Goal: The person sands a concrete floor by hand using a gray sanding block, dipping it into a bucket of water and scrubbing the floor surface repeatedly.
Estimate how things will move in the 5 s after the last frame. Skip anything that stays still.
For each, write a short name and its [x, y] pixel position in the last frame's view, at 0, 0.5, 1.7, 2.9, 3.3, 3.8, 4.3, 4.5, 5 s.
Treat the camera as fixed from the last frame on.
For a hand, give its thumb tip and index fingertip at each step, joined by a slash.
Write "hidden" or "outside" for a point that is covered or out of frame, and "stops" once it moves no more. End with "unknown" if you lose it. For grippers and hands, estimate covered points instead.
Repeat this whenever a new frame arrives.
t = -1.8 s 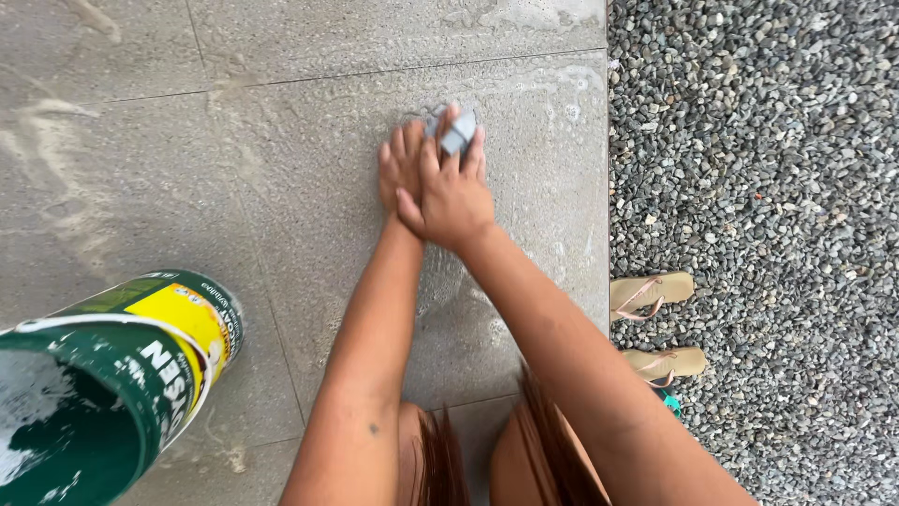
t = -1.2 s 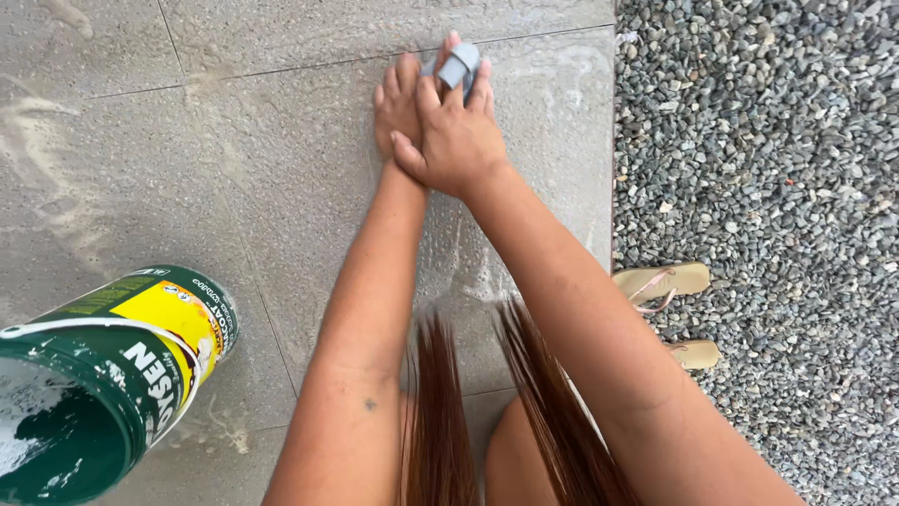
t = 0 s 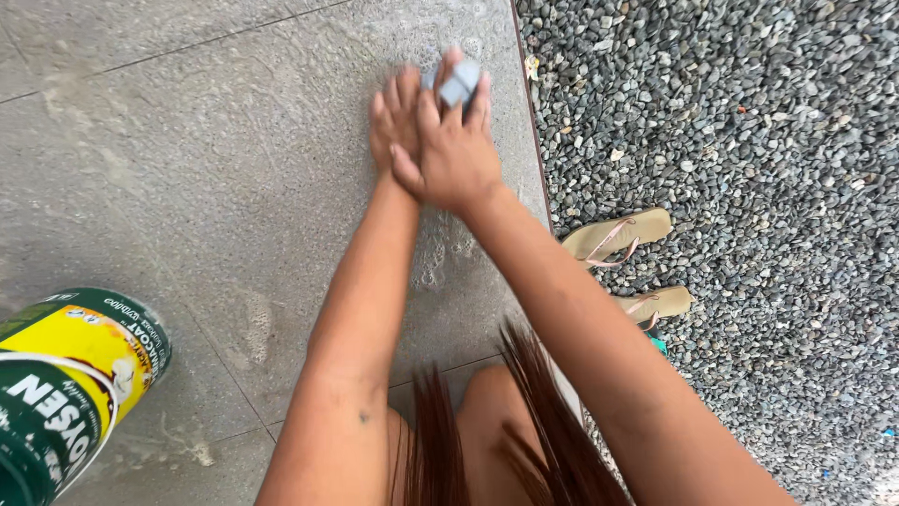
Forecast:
gray sanding block with handle: [447, 86] hidden [529, 180] [540, 190] [551, 272] [525, 198] [514, 163] [529, 215] [527, 270]
left hand: [446, 101]/[445, 54] [438, 16]/[438, 13] [516, 191]/[531, 157] [526, 197]/[522, 188] [540, 276]/[534, 275] [506, 204]/[514, 188] [505, 170]/[503, 152] [521, 223]/[517, 212] [504, 269]/[508, 244]
right hand: [390, 153]/[424, 86] [395, 60]/outside [460, 224]/[505, 172] [472, 236]/[516, 183] [482, 306]/[526, 258] [453, 242]/[499, 191] [443, 216]/[481, 158] [459, 267]/[501, 204] [479, 330]/[517, 270]

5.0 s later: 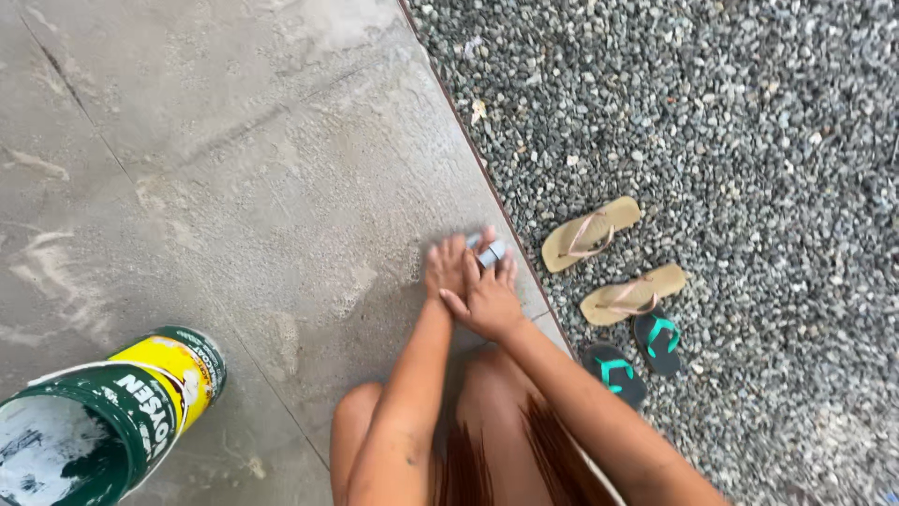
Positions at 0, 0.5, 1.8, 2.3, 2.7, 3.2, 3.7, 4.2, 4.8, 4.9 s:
gray sanding block with handle: [482, 252] [364, 223] [386, 280] [260, 329] [275, 326] [447, 260] [490, 242] [334, 306] [245, 363] [254, 356]
left hand: [471, 260]/[472, 240] [392, 229]/[355, 206] [392, 292]/[384, 281] [263, 353]/[253, 338] [269, 341]/[266, 329] [450, 280]/[455, 260] [497, 255]/[501, 237] [348, 315]/[348, 303] [253, 359]/[255, 365] [258, 354]/[261, 357]
right hand: [441, 297]/[466, 248] [535, 304]/[532, 285] [378, 296]/[388, 261] [256, 355]/[254, 319] [272, 349]/[277, 312] [444, 282]/[458, 250] [492, 256]/[504, 230] [333, 322]/[335, 293] [255, 370]/[247, 338] [268, 365]/[262, 333]

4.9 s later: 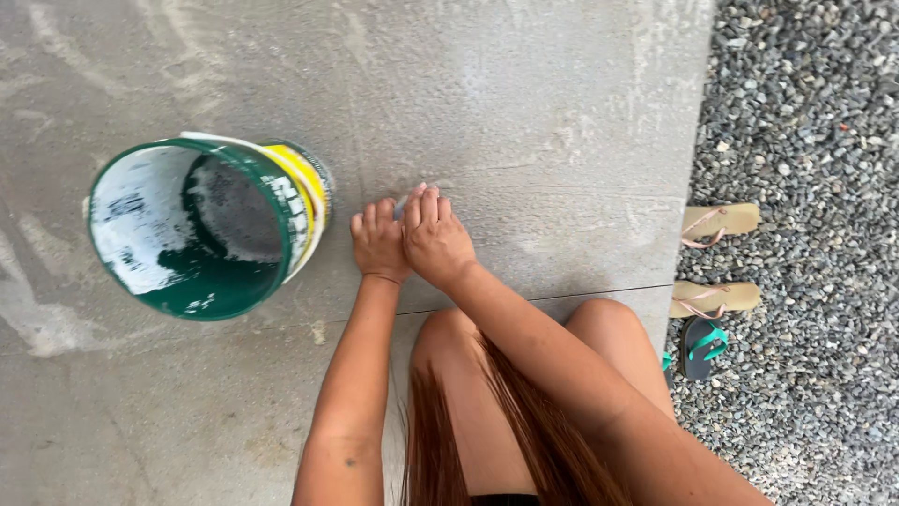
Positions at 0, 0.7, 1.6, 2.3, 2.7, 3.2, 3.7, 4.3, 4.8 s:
gray sanding block with handle: [400, 212] [664, 187] [642, 72] [603, 63] [568, 217] [527, 173] outside [484, 184] [459, 201]
left hand: [410, 212]/[408, 217] [661, 211]/[674, 193] [640, 105]/[653, 64] [606, 104]/[620, 50] [554, 248]/[568, 200] [521, 197]/[526, 141] [508, 16]/outside [483, 210]/[483, 155] [464, 224]/[454, 175]
right hand: [407, 228]/[417, 191] [658, 209]/[682, 186] [664, 76]/[675, 52] [622, 73]/[630, 43] [577, 225]/[580, 208] [551, 170]/[541, 143] outside [498, 201]/[497, 153] [477, 215]/[471, 170]

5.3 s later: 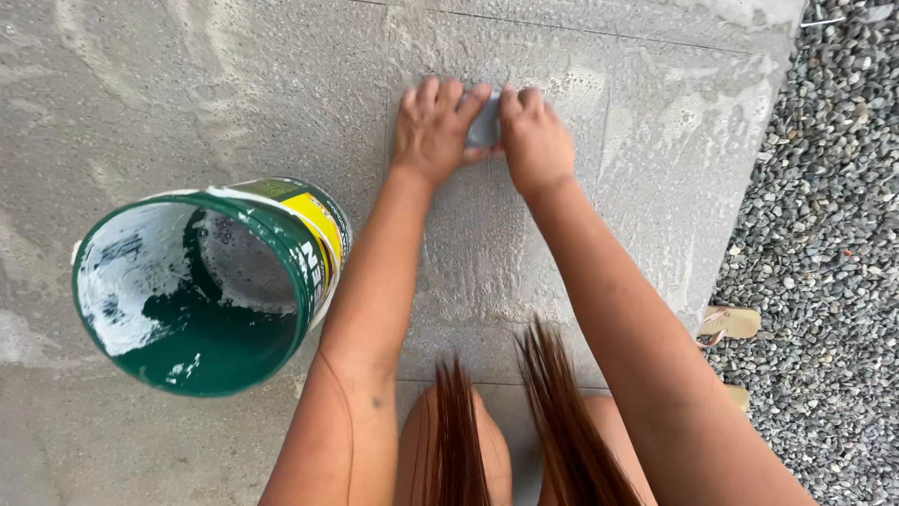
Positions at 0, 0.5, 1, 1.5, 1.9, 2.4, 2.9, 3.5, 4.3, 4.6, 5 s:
gray sanding block with handle: [485, 121] [485, 104] [455, 301] [441, 264] [439, 134] [443, 164] [471, 314] [546, 152] [604, 245] [617, 333] [657, 254]
left hand: [490, 154]/[486, 91] [499, 138]/[478, 72] [453, 332]/[452, 282] [445, 287]/[435, 235] [446, 168]/[432, 107] [442, 196]/[436, 138] [467, 344]/[469, 297] [544, 179]/[554, 122] [610, 276]/[625, 217] [615, 361]/[643, 311] [656, 281]/[679, 230]
right hand: [503, 149]/[508, 91] [509, 132]/[508, 78] [479, 310]/[473, 272] [462, 282]/[458, 232] [464, 146]/[459, 105] [458, 189]/[465, 138] [494, 320]/[492, 286] [568, 168]/[570, 128] [608, 270]/[624, 217] [618, 342]/[635, 307] [675, 259]/[679, 234]

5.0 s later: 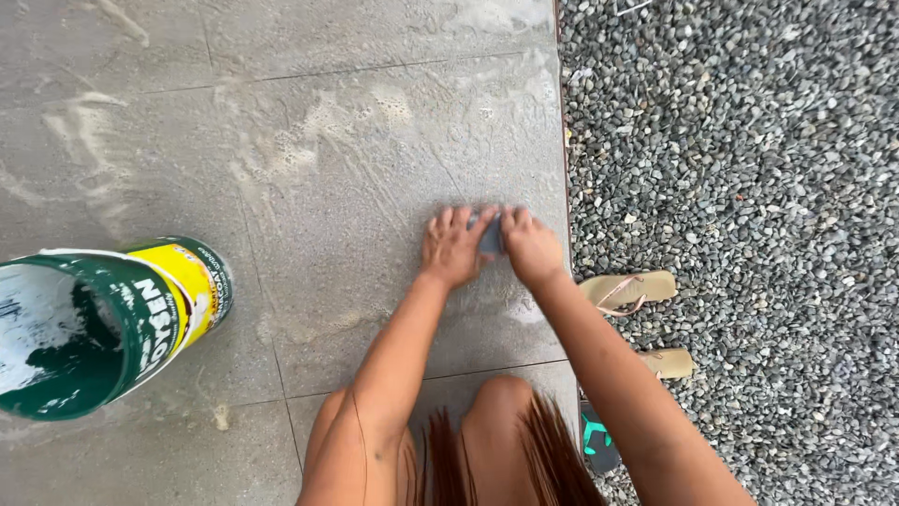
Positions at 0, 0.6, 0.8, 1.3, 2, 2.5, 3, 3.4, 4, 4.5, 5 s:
gray sanding block with handle: [489, 233] [491, 112] [498, 139] [545, 297] [543, 117] [547, 119] [537, 282] [501, 285] [463, 275] hidden hidden
left hand: [490, 257]/[493, 208] [493, 139]/[492, 82] [504, 160]/[503, 109] [541, 319]/[557, 272] [541, 142]/[550, 88] [543, 144]/[553, 87] [536, 304]/[550, 257] [499, 310]/[489, 266] [475, 294]/[452, 249] [542, 311]/[546, 278] [546, 357]/[550, 325]
right hand: [511, 235]/[507, 212] [514, 124]/[510, 83] [516, 161]/[517, 115] [559, 311]/[562, 279] [556, 147]/[562, 93] [555, 144]/[563, 92] [553, 290]/[557, 261] [526, 355]/[595, 327] [511, 372]/[588, 335] [554, 300]/[552, 276] [566, 328]/[569, 318]

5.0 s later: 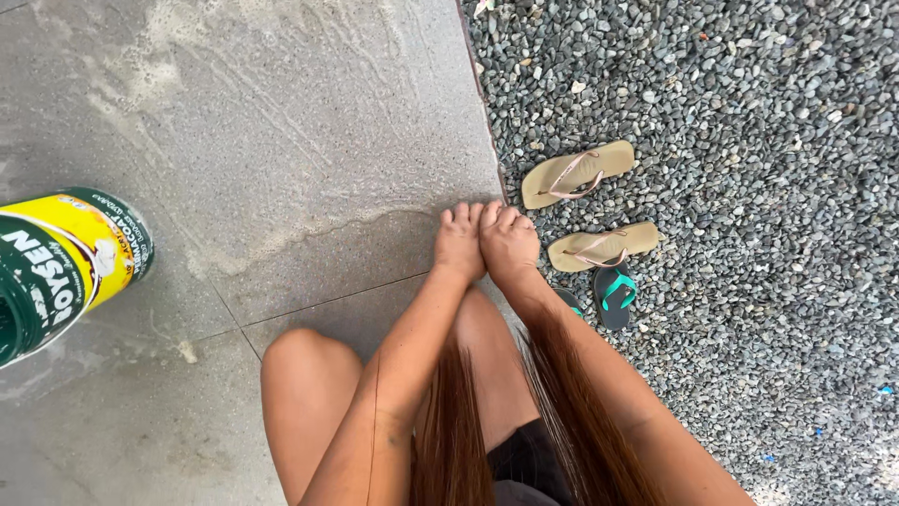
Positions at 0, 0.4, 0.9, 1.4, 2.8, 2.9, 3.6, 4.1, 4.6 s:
gray sanding block with handle: hidden hidden hidden hidden [353, 195] [360, 226] [326, 254] [303, 273] [314, 263]
left hand: [483, 248]/[485, 214] [468, 212]/[474, 180] [468, 229]/[472, 194] [428, 219]/[421, 171] [352, 225]/[347, 192] [356, 252]/[354, 222] [297, 245]/[286, 207] [306, 301]/[305, 267] [307, 289]/[309, 256]
right hand: [498, 214]/[499, 202] [484, 177]/[484, 170] [481, 194]/[482, 186] [420, 170]/[424, 163] [338, 193]/[337, 190] [343, 228]/[345, 225] [284, 209]/[277, 202] [291, 277]/[292, 274] [305, 265]/[303, 253]

